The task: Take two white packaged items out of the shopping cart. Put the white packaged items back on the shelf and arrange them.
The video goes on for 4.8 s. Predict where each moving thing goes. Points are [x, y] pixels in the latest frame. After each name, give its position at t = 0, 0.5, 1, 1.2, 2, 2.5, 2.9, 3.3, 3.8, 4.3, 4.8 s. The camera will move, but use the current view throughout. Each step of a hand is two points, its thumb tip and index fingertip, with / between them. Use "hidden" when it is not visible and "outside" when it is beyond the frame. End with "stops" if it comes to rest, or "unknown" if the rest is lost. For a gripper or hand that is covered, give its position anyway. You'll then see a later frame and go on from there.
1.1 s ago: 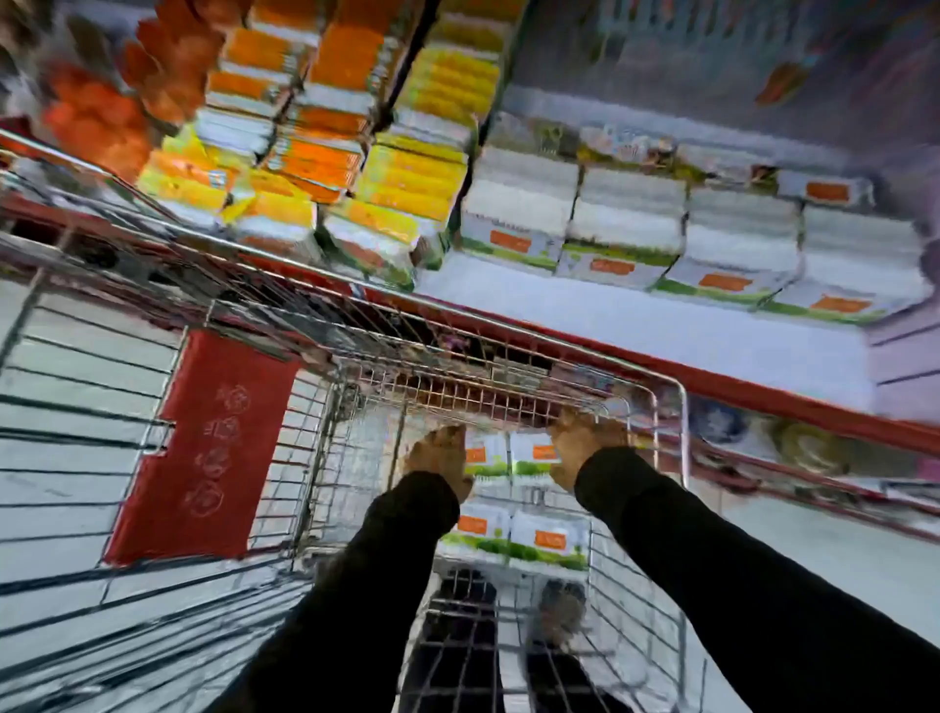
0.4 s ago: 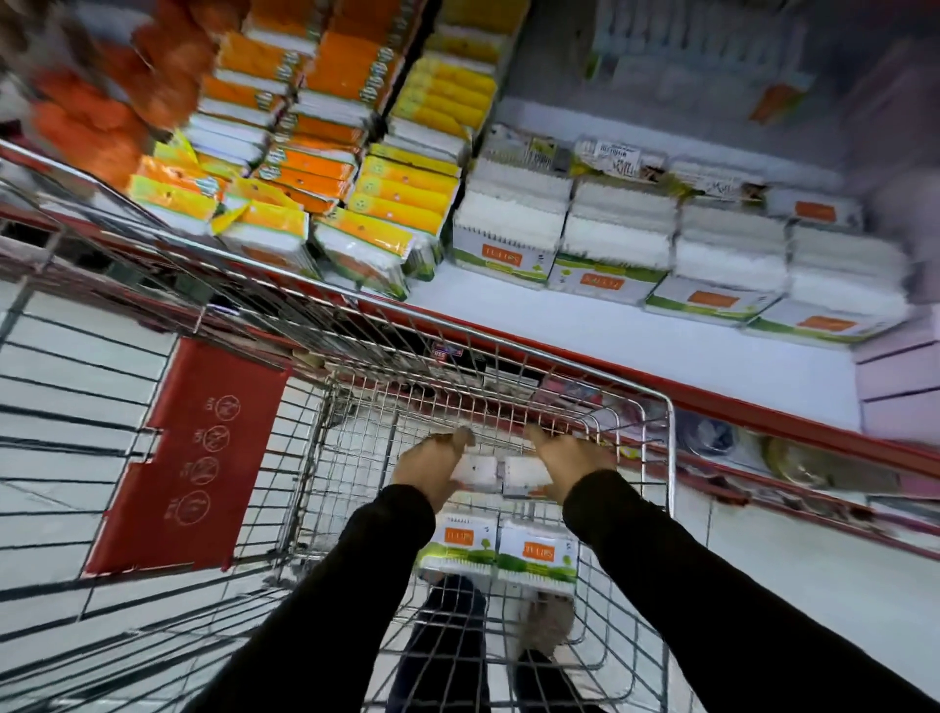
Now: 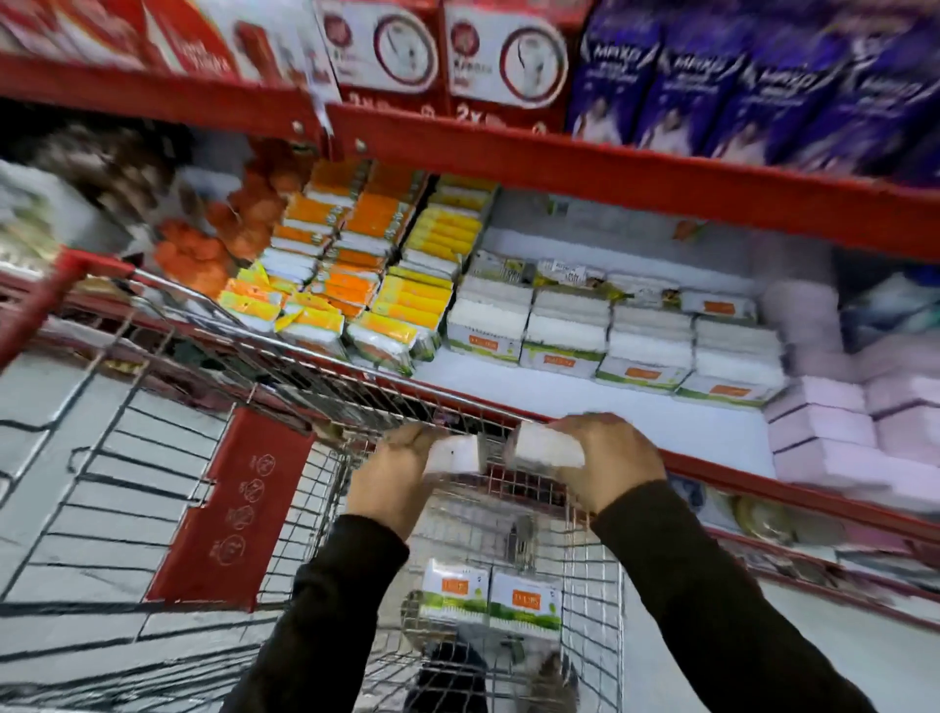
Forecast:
white Tulips pack with orange label: [452, 457] [495, 380] [476, 372] stops
white Tulips pack with orange label: [546, 448] [545, 386] [557, 390] stops
white Tulips pack with orange label: [455, 590] [455, 590] [455, 590] [460, 591] [457, 559] [640, 450] [689, 419] [658, 416] [656, 414] [648, 394] [645, 388]
white Tulips pack with orange label: [526, 603] [526, 603] [526, 603] [520, 600] [523, 564] [747, 446] [753, 425] [725, 430] [741, 433] [737, 413] [739, 405]
left hand: [433, 479]/[442, 433] [464, 377]/[497, 344] [480, 474]/[500, 449] [462, 577]/[463, 529] [451, 571]/[455, 533] [624, 457]/[644, 398] [668, 406]/[689, 380] [635, 412]/[662, 386] [637, 413]/[629, 429] [609, 366]/[611, 405] [554, 399]/[562, 427]
right hand: [562, 465]/[548, 432] [574, 397]/[556, 365] [526, 481]/[525, 471] [517, 574]/[511, 548] [549, 580]/[535, 554] [796, 470]/[764, 410] [801, 435]/[767, 397] [769, 437]/[748, 410] [792, 446]/[743, 451] [796, 406]/[741, 417] [765, 401]/[689, 432]

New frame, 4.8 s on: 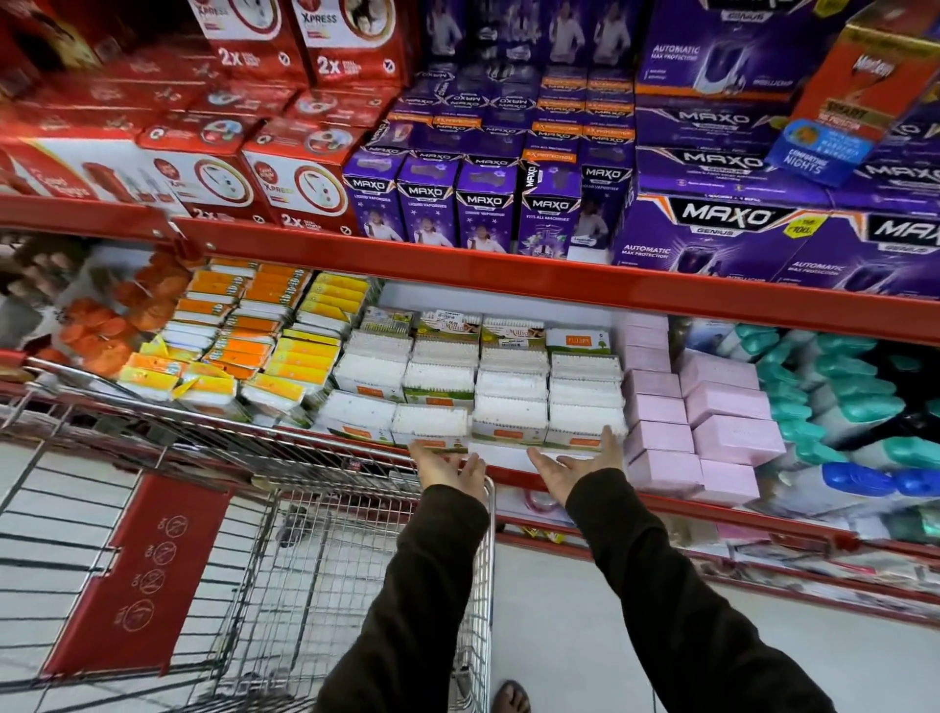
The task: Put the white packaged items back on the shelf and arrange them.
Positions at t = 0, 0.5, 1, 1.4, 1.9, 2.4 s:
white Tulips pack with orange label: [357, 418] [357, 418] [357, 418] [358, 402] [362, 398] [353, 395]
white Tulips pack with orange label: [430, 426] [437, 413] stops
left hand: [419, 438]/[441, 460] [393, 391]/[422, 411] [345, 427]/[366, 442] [310, 383]/[336, 401] [352, 370]/[332, 363] [425, 387]/[419, 348]
right hand: [600, 422]/[554, 454] [565, 404]/[525, 437] [531, 414]/[482, 451] [505, 396]/[459, 434] [470, 390]/[488, 403] [457, 392]/[480, 358]

